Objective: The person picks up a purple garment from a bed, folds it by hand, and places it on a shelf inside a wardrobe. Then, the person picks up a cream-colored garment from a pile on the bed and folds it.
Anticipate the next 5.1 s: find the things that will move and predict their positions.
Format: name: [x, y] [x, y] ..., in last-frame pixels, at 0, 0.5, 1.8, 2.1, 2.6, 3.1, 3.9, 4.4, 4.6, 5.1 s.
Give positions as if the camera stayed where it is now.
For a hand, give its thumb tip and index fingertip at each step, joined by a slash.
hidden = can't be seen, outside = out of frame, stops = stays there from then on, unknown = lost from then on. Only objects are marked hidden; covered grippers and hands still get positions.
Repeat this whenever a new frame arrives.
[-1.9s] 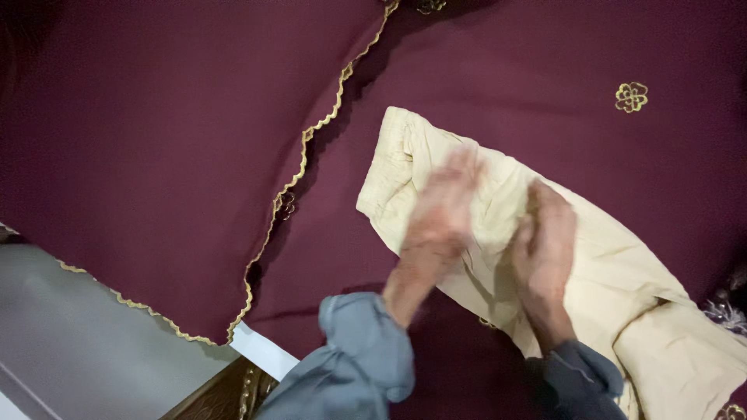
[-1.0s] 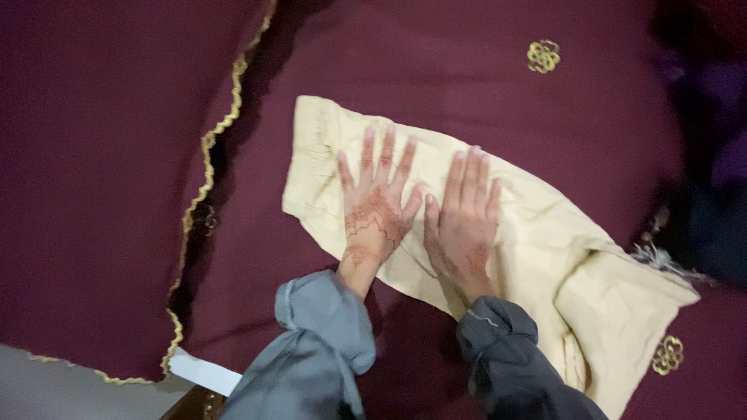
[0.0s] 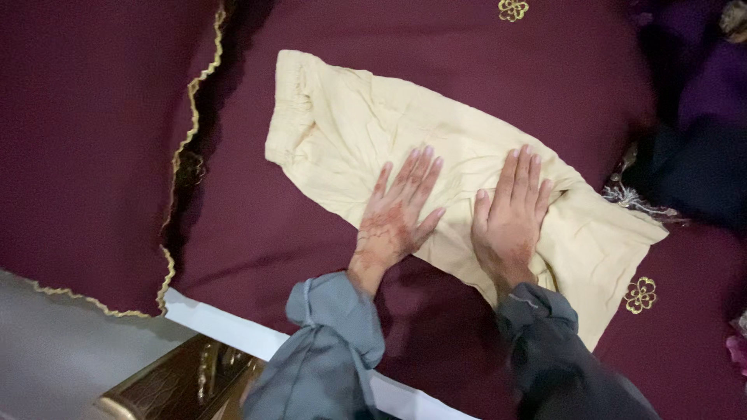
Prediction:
cream-colored trousers: [467, 187] [465, 193] [449, 201] [452, 203] [438, 203] [444, 197] [453, 206] [431, 191] [436, 202] [436, 198]
left hand: [443, 211]/[438, 157] [362, 227]/[370, 194] [377, 129]/[367, 84] [414, 157]/[432, 115] [372, 119]/[360, 75] [396, 150]/[405, 110] [428, 165]/[440, 122] [402, 147]/[385, 99] [424, 172]/[407, 129] [578, 290]/[567, 238]
right hand: [480, 194]/[517, 152] [384, 239]/[398, 207] [429, 161]/[466, 126] [420, 162]/[443, 121] [437, 158]/[488, 131] [405, 154]/[437, 117] [428, 158]/[459, 124] [442, 177]/[486, 144] [456, 193]/[489, 160] [574, 254]/[567, 242]

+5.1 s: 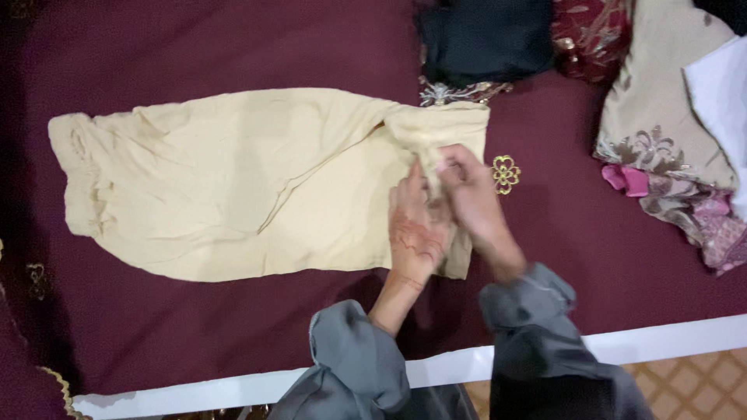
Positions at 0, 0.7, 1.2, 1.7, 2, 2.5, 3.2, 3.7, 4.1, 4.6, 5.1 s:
cream-colored trousers: [280, 184] [338, 187] [343, 185] [331, 187] [330, 185] [327, 180] [272, 180] [278, 182] [275, 176] [318, 189] [266, 183]
left hand: [448, 200]/[417, 157] [535, 232]/[540, 206] [494, 193]/[478, 149] [519, 188]/[516, 139] [516, 183]/[495, 138] [517, 181]/[499, 141] [431, 179]/[418, 136] [411, 167]/[402, 117] [411, 177]/[399, 130] [452, 187]/[444, 147] [292, 168]/[330, 165]
right hand: [437, 167]/[430, 159] [568, 184]/[575, 143] [525, 184]/[547, 141] [526, 183]/[545, 140] [526, 183]/[556, 143] [532, 184]/[534, 141] [420, 184]/[428, 142] [416, 171]/[448, 128] [426, 180]/[463, 138] [459, 198]/[471, 146] [324, 204]/[344, 134]

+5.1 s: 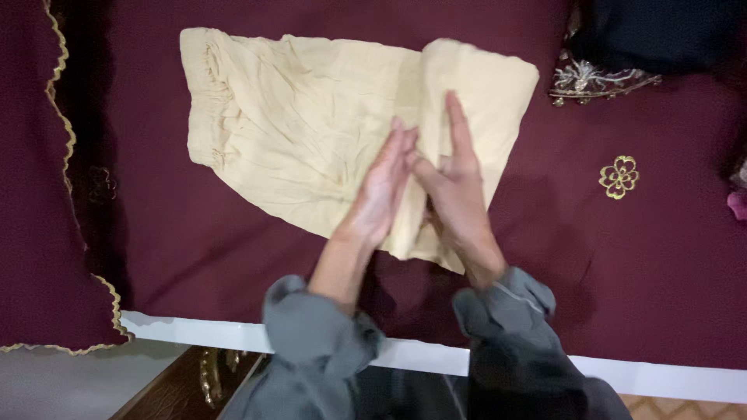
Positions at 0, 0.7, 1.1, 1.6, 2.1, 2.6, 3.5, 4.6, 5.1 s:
cream-colored trousers: [356, 134] [348, 133] [353, 137] [357, 137] [362, 140] [360, 132] [359, 138] [358, 153] [358, 148]
left hand: [396, 123]/[418, 129] [450, 126]/[453, 82] [449, 133]/[452, 84] [423, 181]/[415, 128] [420, 181]/[409, 120] [444, 125]/[448, 69] [450, 165]/[424, 101] [276, 137]/[267, 108] [365, 121]/[370, 71]
right hand: [417, 170]/[455, 97] [450, 130]/[470, 86] [445, 132]/[469, 85] [431, 180]/[477, 129] [447, 180]/[490, 130] [445, 118]/[475, 69] [455, 182]/[488, 142] [304, 204]/[309, 133] [359, 131]/[387, 86]

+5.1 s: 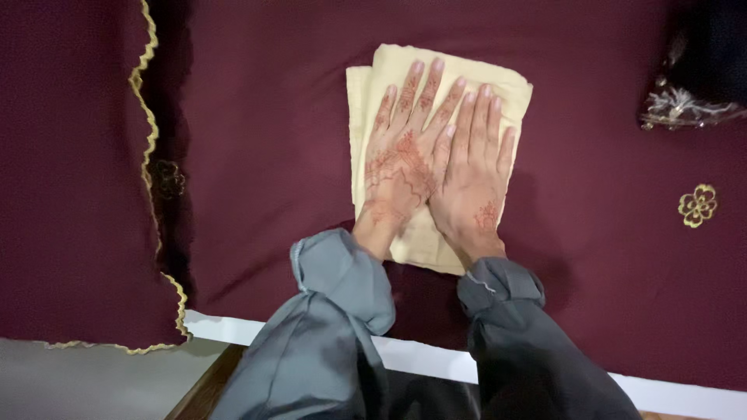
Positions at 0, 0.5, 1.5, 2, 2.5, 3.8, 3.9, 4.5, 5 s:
cream-colored trousers: [438, 157] [438, 172] [482, 42] [482, 109] [481, 112] [620, 221] [696, 288] hidden hidden
left hand: [450, 132]/[462, 80] [437, 172]/[444, 121] [401, 78]/[446, 48] [395, 131]/[368, 98] [454, 126]/[459, 70] [518, 239]/[565, 134] [562, 284]/[629, 166] unknown
right hand: [444, 141]/[473, 97] [434, 170]/[462, 114] [492, 149]/[456, 84] [478, 192]/[483, 116] [455, 145]/[489, 88] [680, 237]/[695, 109] outside unknown

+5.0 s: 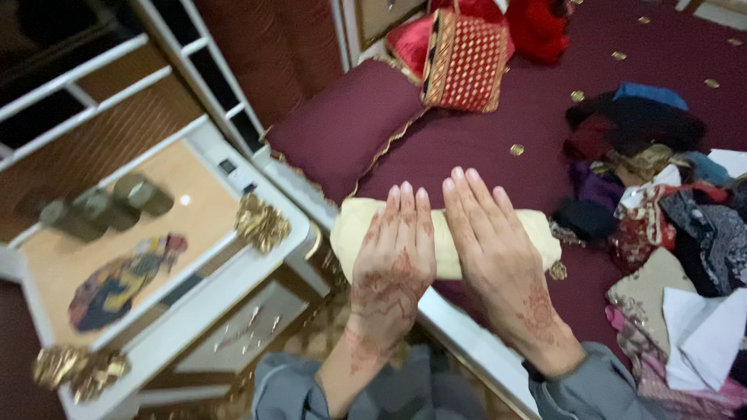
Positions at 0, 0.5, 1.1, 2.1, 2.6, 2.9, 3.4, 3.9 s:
cream-colored trousers: [444, 243] outside outside hidden hidden hidden hidden hidden
left hand: [418, 237]/[417, 191] [408, 344]/[395, 289] outside unknown
right hand: [462, 245]/[452, 182] [461, 326]/[429, 274] outside unknown

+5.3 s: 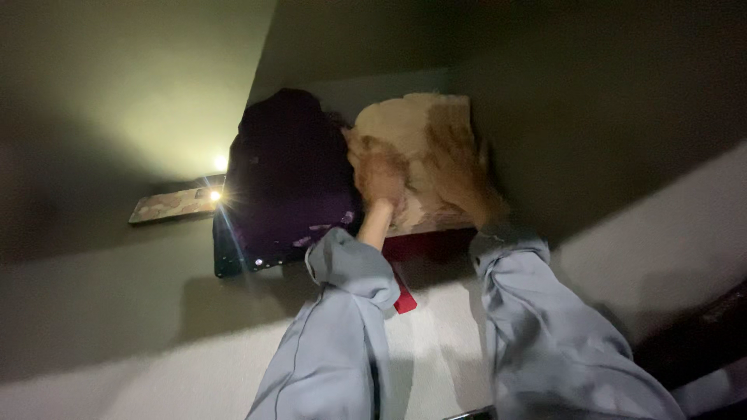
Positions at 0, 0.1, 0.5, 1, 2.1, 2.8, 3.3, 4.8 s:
cream-colored trousers: [418, 161] [417, 159] [421, 168] [423, 168] [405, 180] [405, 180] hidden hidden
left hand: [396, 164]/[374, 133] [402, 163]/[385, 132] [418, 156]/[403, 132] [418, 153]/[399, 127] [412, 337]/[401, 265] outside unknown
right hand: [427, 161]/[430, 133] [427, 159]/[430, 132] [427, 155]/[429, 131] [431, 157]/[432, 135] [431, 338]/[463, 269] unknown

